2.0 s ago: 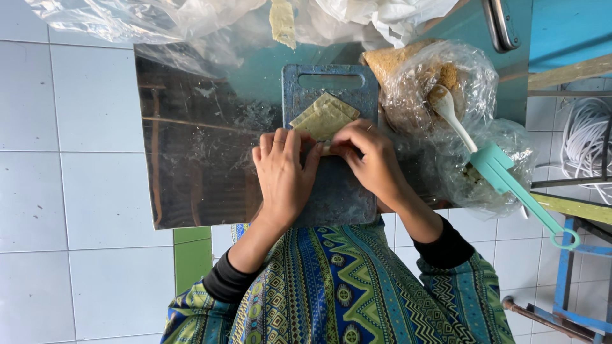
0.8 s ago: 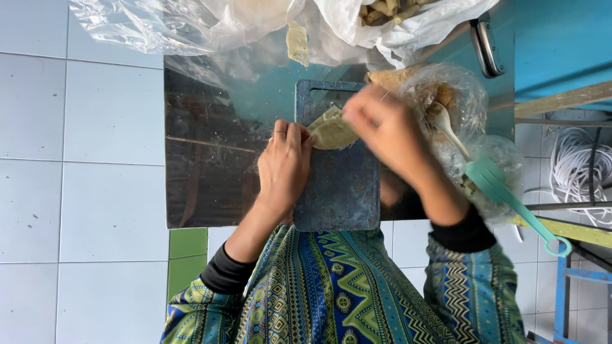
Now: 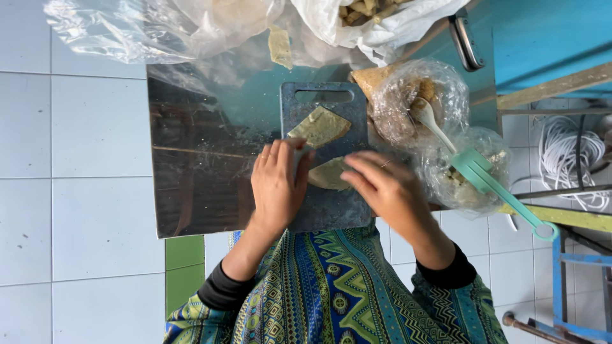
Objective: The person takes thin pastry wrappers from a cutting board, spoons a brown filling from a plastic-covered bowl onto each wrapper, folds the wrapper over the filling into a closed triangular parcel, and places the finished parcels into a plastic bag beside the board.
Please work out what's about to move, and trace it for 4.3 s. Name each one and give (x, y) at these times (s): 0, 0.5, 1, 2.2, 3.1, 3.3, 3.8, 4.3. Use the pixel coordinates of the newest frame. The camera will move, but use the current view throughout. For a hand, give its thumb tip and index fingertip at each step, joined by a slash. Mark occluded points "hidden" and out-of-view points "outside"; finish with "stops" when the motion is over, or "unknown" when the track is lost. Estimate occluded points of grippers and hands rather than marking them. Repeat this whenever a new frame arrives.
white plastic spoon: (432, 123) (426, 116) (437, 115) (344, 179) (344, 180) (387, 153) (439, 120) (439, 120)
left hand: (310, 154)/(301, 145) (323, 176)/(310, 178) (318, 185)/(305, 177) (332, 191)/(308, 167) (325, 197)/(308, 169) (319, 197)/(307, 170) (317, 201)/(309, 176) (314, 200)/(316, 187)
right hand: (358, 169)/(364, 155) (434, 132)/(441, 131) (451, 125)/(453, 125) (362, 186)/(363, 180) (365, 185)/(365, 179) (410, 165)/(410, 161) (350, 189)/(362, 178) (342, 182)/(351, 169)

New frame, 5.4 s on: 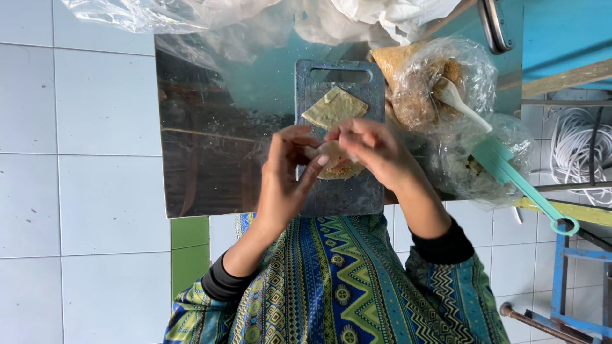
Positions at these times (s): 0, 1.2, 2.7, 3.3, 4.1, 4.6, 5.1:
thin pastry wrapper: (338, 168) (337, 169) (337, 165) (336, 163) (334, 159) (335, 155) (344, 144)
left hand: (325, 160)/(309, 129) (323, 176)/(312, 173) (326, 172)/(324, 168) (329, 166)/(321, 163) (324, 167)/(324, 164) (329, 152)/(318, 146) (301, 127)/(290, 110)
right hand: (341, 144)/(331, 136) (352, 171)/(363, 164) (344, 176)/(343, 168) (344, 170)/(351, 163) (343, 168)/(345, 159) (346, 159)/(345, 149) (359, 142)/(350, 131)

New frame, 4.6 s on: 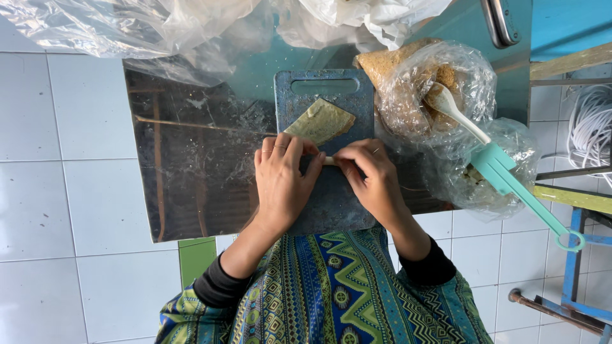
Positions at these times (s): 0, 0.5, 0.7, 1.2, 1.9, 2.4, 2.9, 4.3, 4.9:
white plastic spoon: (457, 115) (457, 115) (455, 109) (451, 97) (445, 109) (441, 119) (341, 153) (460, 107) (454, 111)
thin pastry wrapper: (328, 161) (338, 148) (371, 75) hidden hidden hidden hidden hidden hidden
thin pastry wrapper: (320, 121) (319, 119) (323, 116) (342, 116) (320, 163) (320, 160) (321, 158) (327, 162) (325, 160)
left hand: (322, 157)/(310, 152) (292, 132)/(279, 116) (299, 123)/(283, 113) (341, 96)/(331, 84) (295, 165)/(290, 157) (322, 173)/(294, 144) (329, 168)/(298, 140) (313, 178)/(298, 150) (303, 184)/(313, 170)
right hand: (341, 163)/(339, 154) (354, 145)/(344, 134) (399, 80)/(393, 73) (446, 87)/(455, 79) (456, 110)/(454, 108) (452, 125)/(452, 124) (357, 156)/(355, 149) (470, 124)/(479, 118) (339, 163)/(350, 151)

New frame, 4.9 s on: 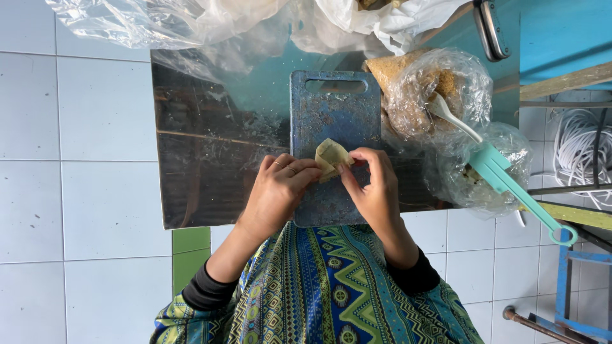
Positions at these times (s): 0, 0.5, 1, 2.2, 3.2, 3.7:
thin pastry wrapper: (332, 159) (328, 160) (328, 153) (326, 151) (326, 144) (328, 142)
left hand: (307, 184)/(318, 171) (307, 182)/(321, 168) (318, 165)/(316, 162) (318, 162)/(316, 158) (319, 143)/(311, 140) (323, 145)/(319, 141)
right hand: (342, 166)/(353, 154) (336, 174)/(337, 162) (331, 166)/(336, 159) (333, 163)/(334, 155) (335, 145)/(338, 138) (342, 151)/(336, 136)

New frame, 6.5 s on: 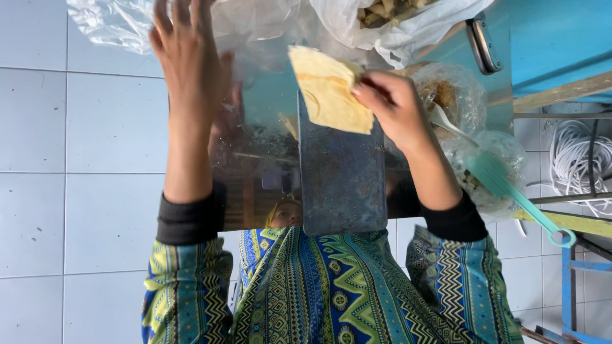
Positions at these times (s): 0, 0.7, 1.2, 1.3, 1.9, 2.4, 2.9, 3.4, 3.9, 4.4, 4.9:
stack of pastry wrappers: (331, 90) (330, 165) (333, 181) (329, 182) (342, 147) (317, 148) (339, 155) (340, 150) (337, 153) stops
right hand: (350, 86)/(350, 94) (339, 181)/(346, 173) (337, 198)/(353, 172) (346, 188)/(361, 161) (346, 183)/(363, 166) (334, 191)/(340, 173) (340, 182)/(344, 173) (331, 184)/(334, 176) (342, 177)/(340, 173) stops

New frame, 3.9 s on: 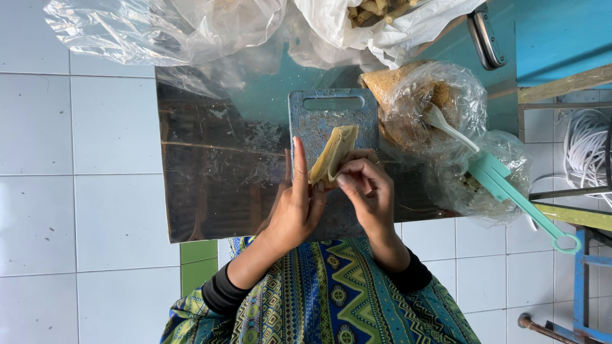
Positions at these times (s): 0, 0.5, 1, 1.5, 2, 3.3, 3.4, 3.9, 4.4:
stack of pastry wrappers: (334, 154) (335, 155) (335, 158) (332, 158) (327, 164) (308, 193) (303, 190) (294, 186) (299, 187)
thin pastry wrapper: hidden hidden hidden hidden (340, 172) (371, 171) (376, 157) (329, 142) (334, 137)
left hand: (321, 189)/(292, 143) (322, 191)/(294, 138) (320, 191)/(293, 142) (316, 184)/(284, 141) (306, 183)/(278, 140) (300, 179)/(306, 171) (294, 178)/(299, 168) (289, 178)/(292, 166) (294, 180)/(297, 159)
right hand: (339, 178)/(338, 174) (339, 179)/(339, 178) (339, 180)/(338, 177) (349, 175)/(347, 172) (345, 169)/(357, 169) (388, 153)/(390, 146) (399, 143)/(402, 135) (353, 136)/(349, 128) (361, 136)/(356, 127)

